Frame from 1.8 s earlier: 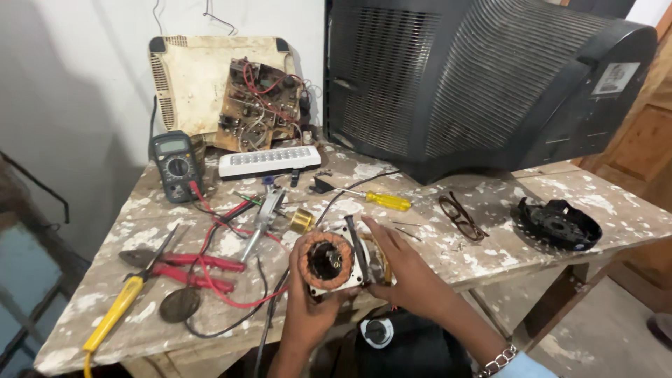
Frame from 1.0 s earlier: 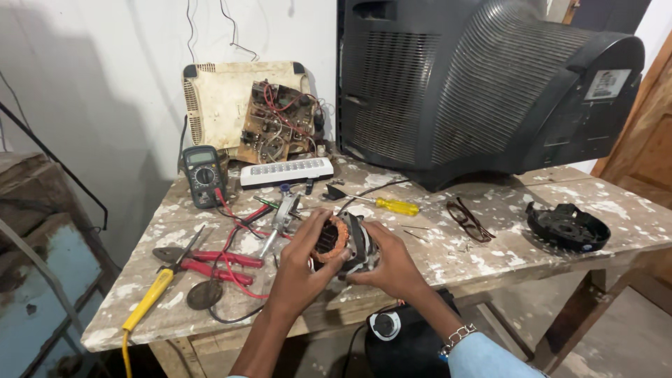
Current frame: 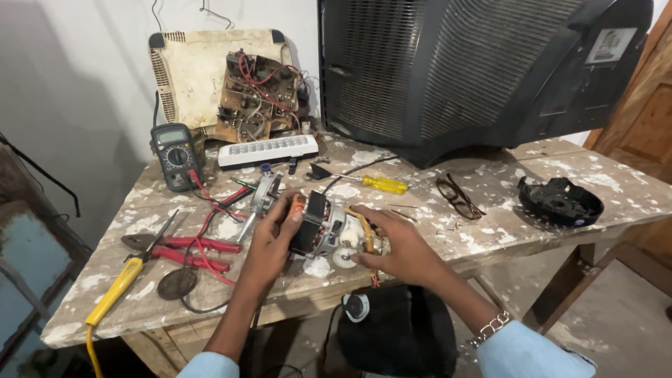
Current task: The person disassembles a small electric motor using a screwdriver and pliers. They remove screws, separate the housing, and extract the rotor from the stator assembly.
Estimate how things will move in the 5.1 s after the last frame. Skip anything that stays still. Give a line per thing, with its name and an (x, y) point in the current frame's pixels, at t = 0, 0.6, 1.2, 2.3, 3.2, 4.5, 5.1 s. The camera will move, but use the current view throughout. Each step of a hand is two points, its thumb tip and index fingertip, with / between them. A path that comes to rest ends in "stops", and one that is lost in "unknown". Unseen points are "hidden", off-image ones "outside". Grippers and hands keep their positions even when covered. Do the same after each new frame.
small electric motor with copper windings: (328, 230) (332, 233) (337, 236) (359, 214) (360, 186) (363, 197) (362, 202)
black appliance housing with dial: (395, 330) (395, 330) (395, 330) (413, 314) (428, 273) (433, 281) (429, 285)
left hand: (298, 216)/(299, 195) (298, 227)/(299, 198) (330, 272)/(335, 195) (360, 246)/(339, 186) (364, 220)/(345, 158) (367, 231)/(343, 183) (363, 235)/(340, 187)
right hand: (356, 259)/(354, 206) (365, 256)/(359, 208) (366, 260)/(364, 243) (378, 247)/(401, 221) (398, 221)/(412, 178) (388, 228)/(404, 192) (376, 228)/(407, 204)

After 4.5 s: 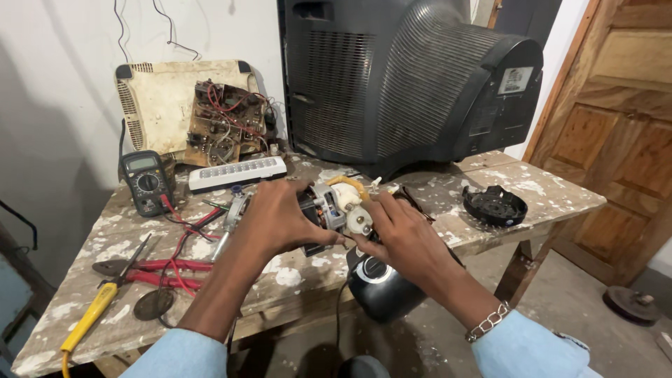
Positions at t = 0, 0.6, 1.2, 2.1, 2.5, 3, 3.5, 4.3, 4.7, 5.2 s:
black appliance housing with dial: (394, 281) (393, 287) (392, 289) (395, 296) stops
right hand: (354, 237)/(366, 204) (344, 239)/(370, 215) (350, 237)/(377, 214) (353, 247)/(379, 224) (356, 245)/(384, 227) (363, 249)/(375, 211) (358, 252)/(382, 223) (352, 245)/(384, 229) (352, 245)/(382, 229) (355, 250)/(383, 232)

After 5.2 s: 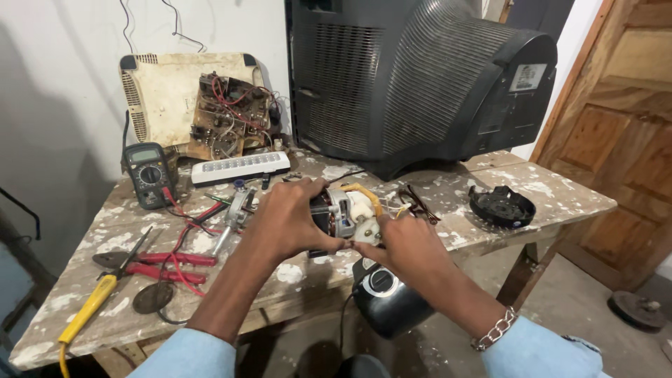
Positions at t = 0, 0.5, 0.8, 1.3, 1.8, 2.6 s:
small electric motor with copper windings: (339, 216) (340, 217) (338, 216) (341, 220) (337, 219) (336, 236)
black appliance housing with dial: (397, 294) (398, 295) (398, 294) (400, 299) (397, 299) (401, 317)
left hand: (338, 245)/(320, 196) (340, 247)/(325, 198) (337, 246)/(320, 200) (341, 249)/(327, 197) (335, 248)/(320, 194) (329, 264)/(324, 212)
right hand: (358, 248)/(386, 230) (357, 249)/(382, 215) (354, 249)/(384, 239) (354, 251)/(384, 234) (356, 254)/(384, 232) (362, 262)/(364, 205)

